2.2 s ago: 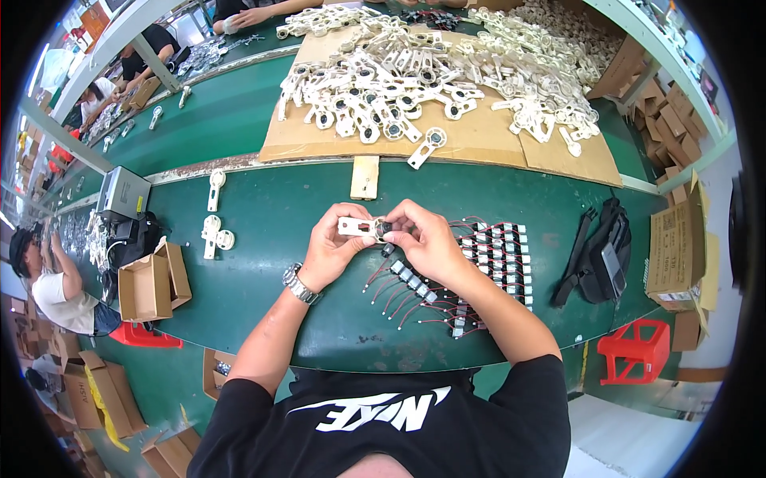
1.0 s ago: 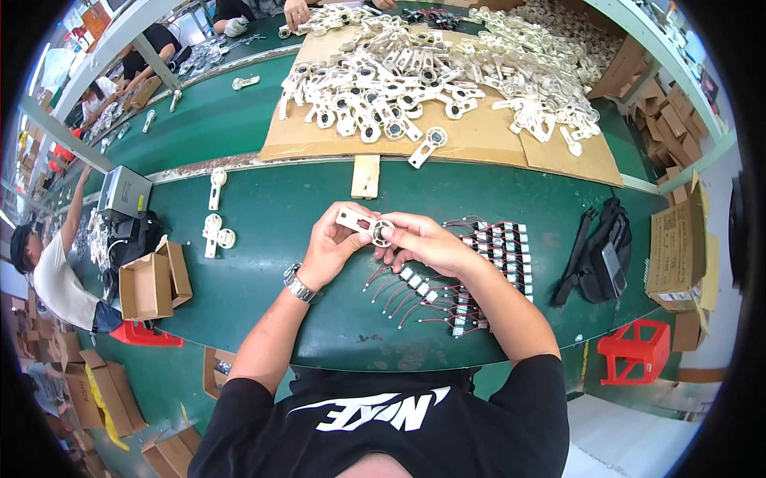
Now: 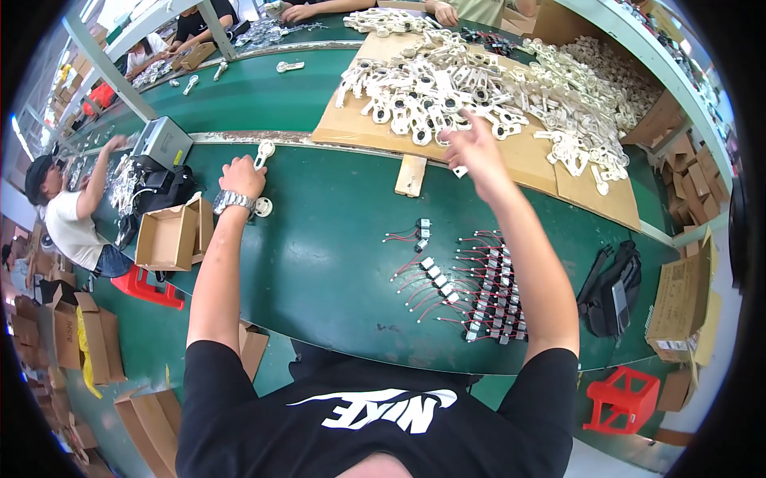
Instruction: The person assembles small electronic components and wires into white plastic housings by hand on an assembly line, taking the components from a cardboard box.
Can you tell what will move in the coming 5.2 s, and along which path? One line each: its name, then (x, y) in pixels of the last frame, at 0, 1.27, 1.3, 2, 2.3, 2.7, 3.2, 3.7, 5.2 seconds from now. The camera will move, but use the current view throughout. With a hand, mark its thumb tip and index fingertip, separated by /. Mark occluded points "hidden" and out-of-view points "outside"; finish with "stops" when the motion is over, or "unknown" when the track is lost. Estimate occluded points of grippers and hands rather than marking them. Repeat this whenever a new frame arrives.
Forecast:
white plastic housing: (261, 158) (407, 199) (407, 199) (415, 207) (414, 206) (416, 208) (413, 206) (415, 207) (407, 209)
small motor with red wires: (424, 223) (441, 207) (442, 207) (429, 209) stops
left hand: (263, 170)/(249, 167) (389, 210)/(392, 193) (389, 210)/(392, 194) (398, 220)/(400, 203) (400, 222)/(402, 205) stops
right hand: (446, 128)/(455, 115) (449, 214)/(445, 197) (448, 215)/(445, 197) (431, 219)/(432, 204) (431, 222)/(435, 210) (427, 222)/(431, 204) (429, 214)/(426, 200) (433, 207)/(437, 207) (437, 221)/(431, 207)

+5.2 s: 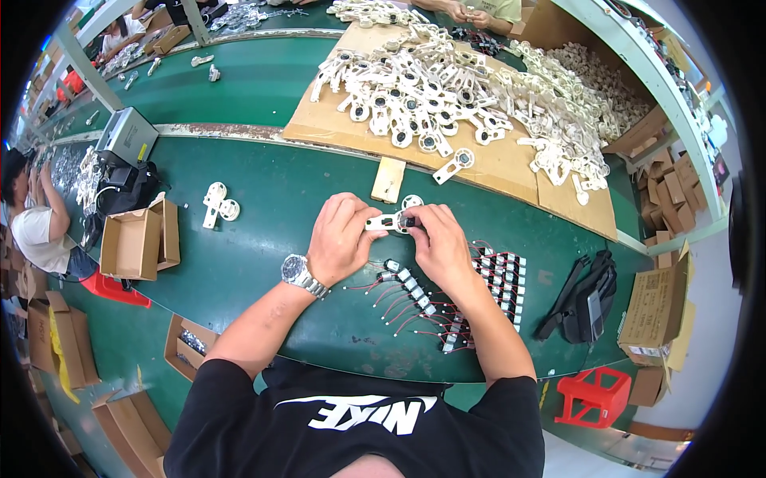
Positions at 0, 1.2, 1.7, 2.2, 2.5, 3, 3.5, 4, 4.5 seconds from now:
white plastic housing: (389, 222) (387, 221) (385, 220) (385, 223) (383, 220) (384, 223) (386, 219) (379, 227) (369, 221)
small motor with red wires: (409, 221) (403, 229) (402, 228) (398, 234) (399, 229) (403, 228) (403, 227) (396, 237) (383, 234)
left hand: (380, 232)/(376, 214) (378, 231)/(382, 204) (378, 230)/(384, 216) (378, 233)/(379, 219) (371, 226)/(373, 212) (355, 207)/(359, 208) (365, 213)/(376, 205) (365, 215)/(368, 210) (360, 214)/(361, 207)
right hand: (416, 230)/(411, 215) (406, 231)/(391, 215) (409, 226)/(391, 215) (411, 228)/(384, 226) (409, 226)/(388, 219) (403, 230)/(392, 216) (402, 228)/(392, 213) (396, 235)/(384, 221) (383, 239)/(376, 223)

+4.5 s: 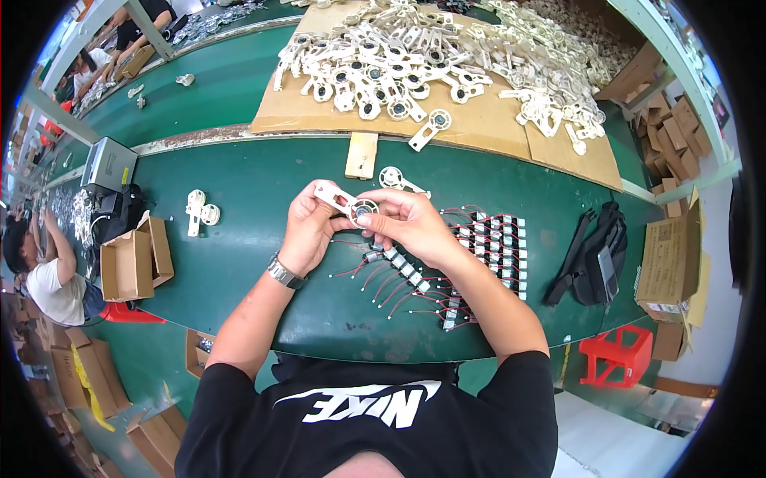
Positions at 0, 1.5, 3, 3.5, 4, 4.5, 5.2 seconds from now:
white plastic housing: (346, 202) (362, 212) (360, 209) (357, 208) (362, 211) (367, 198) hidden
small motor with red wires: (363, 213) (377, 216) (377, 214) (373, 213) (379, 215) (387, 204) hidden
left hand: (337, 196)/(337, 189) (343, 199)/(345, 207) (342, 198)/(349, 204) (337, 196)/(344, 203) (347, 201)/(351, 208) (340, 195)/(350, 197) (346, 186)/(348, 190)
right hand: (361, 219)/(354, 203) (369, 216)/(363, 205) (374, 207)/(363, 205) (370, 213)/(361, 205) (375, 222)/(370, 209) (381, 196)/(372, 197) (410, 120)/(416, 113)

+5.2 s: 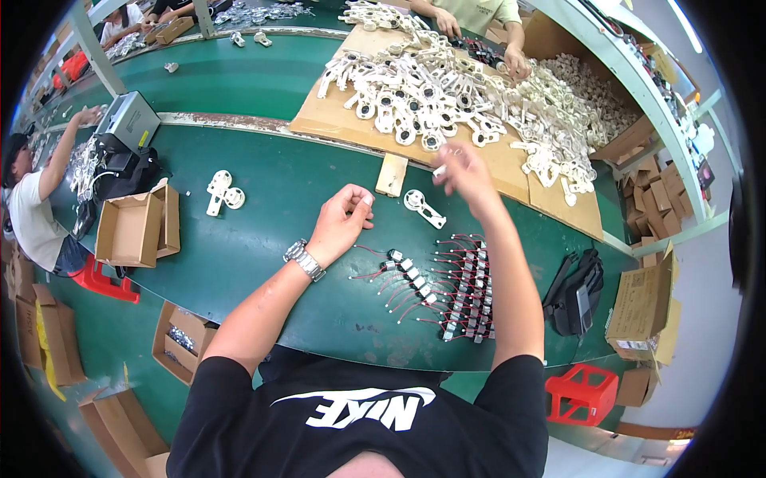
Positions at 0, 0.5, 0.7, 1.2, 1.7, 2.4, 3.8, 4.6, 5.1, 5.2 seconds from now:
white plastic housing: (424, 208) (436, 189) (451, 111) hidden hidden hidden hidden hidden hidden hidden
white plastic housing with motor fitted: (442, 174) (442, 174) (442, 174) (456, 158) (449, 70) hidden hidden hidden hidden hidden
white plastic housing: (218, 192) (218, 192) (218, 192) (218, 192) (218, 192) (212, 190) (378, 191) (391, 211) stops
small motor with red wires: (395, 255) (395, 255) (395, 255) (395, 255) (395, 255) (395, 255) (435, 205) (411, 212) stops
left hand: (370, 198)/(370, 202) (372, 201)/(372, 204) (372, 202)/(372, 205) (375, 205)/(374, 207) (376, 201)/(374, 204) (219, 213)/(212, 201) (361, 196)/(372, 188) (373, 219)/(383, 190) stops
right hand: (438, 152)/(439, 147) (440, 195)/(448, 196) (461, 112)/(454, 115) (468, 172)/(456, 152) (449, 76)/(448, 67) (428, 257)/(423, 246) (433, 215)/(436, 197) (413, 218)/(413, 202) (413, 223)/(404, 205) (415, 220)/(406, 204)

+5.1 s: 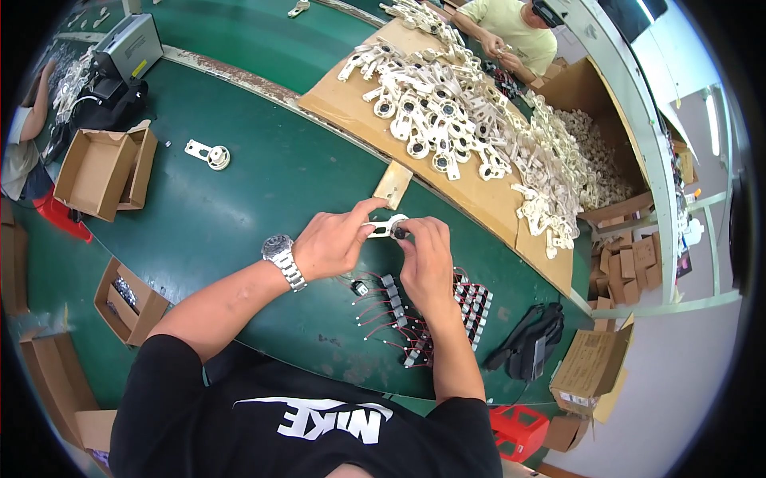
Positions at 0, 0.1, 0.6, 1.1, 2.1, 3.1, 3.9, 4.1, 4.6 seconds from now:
white plastic housing: (384, 228) (387, 229) (390, 233) (391, 242) (393, 236) (405, 230) hidden hidden hidden
white plastic housing: (208, 154) (208, 154) (208, 154) (208, 154) (208, 154) (208, 154) (271, 144) (343, 173) (355, 216)
small motor with red wires: (399, 231) (402, 231) (402, 235) (403, 244) (405, 237) (421, 231) hidden hidden hidden
small motor with red wires: (359, 288) (359, 288) (359, 288) (359, 288) (359, 288) (359, 288) (361, 286) (362, 285) (403, 231)
left hand: (367, 227)/(383, 199) (367, 226)/(381, 199) (368, 232)/(383, 205) (375, 239)/(391, 218) (372, 230)/(384, 210) (375, 222)/(380, 196) (264, 160)/(264, 137) (336, 187)/(336, 168) (347, 209)/(357, 200)
right hand: (405, 242)/(402, 223) (407, 240)/(404, 222) (399, 241)/(406, 218) (400, 246)/(392, 228) (396, 245)/(397, 217) (411, 235)/(410, 221) (358, 294)/(360, 285) (365, 284)/(370, 273) (403, 238)/(408, 220)

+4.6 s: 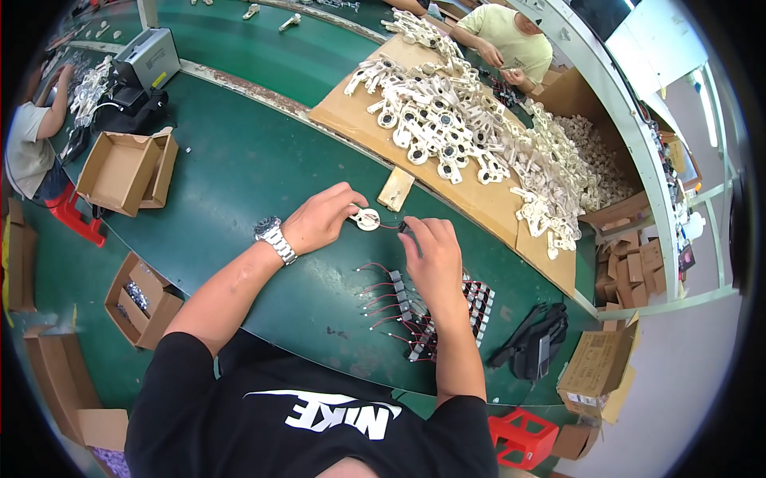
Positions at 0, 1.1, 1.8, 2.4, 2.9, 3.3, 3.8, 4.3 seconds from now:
white plastic housing: (360, 216) (365, 219) (364, 222) (366, 221) (372, 223) (375, 229) (386, 238) (376, 226)
small motor with red wires: (403, 227) (388, 232) (377, 234) (381, 231) (385, 230) (390, 237) (401, 242) (392, 232)
left hand: (354, 212)/(363, 203) (360, 211)/(359, 192) (368, 217)/(357, 202) (366, 215)/(353, 205) (365, 213)/(354, 205) (372, 225)/(361, 215) (379, 238)/(369, 227) (369, 217)/(358, 209)
right hand: (405, 237)/(409, 220) (385, 242)/(393, 226) (379, 244)/(384, 227) (384, 240)/(386, 228) (381, 238)/(388, 221) (385, 242)/(380, 223) (391, 240)/(387, 230) (390, 231)/(382, 219)

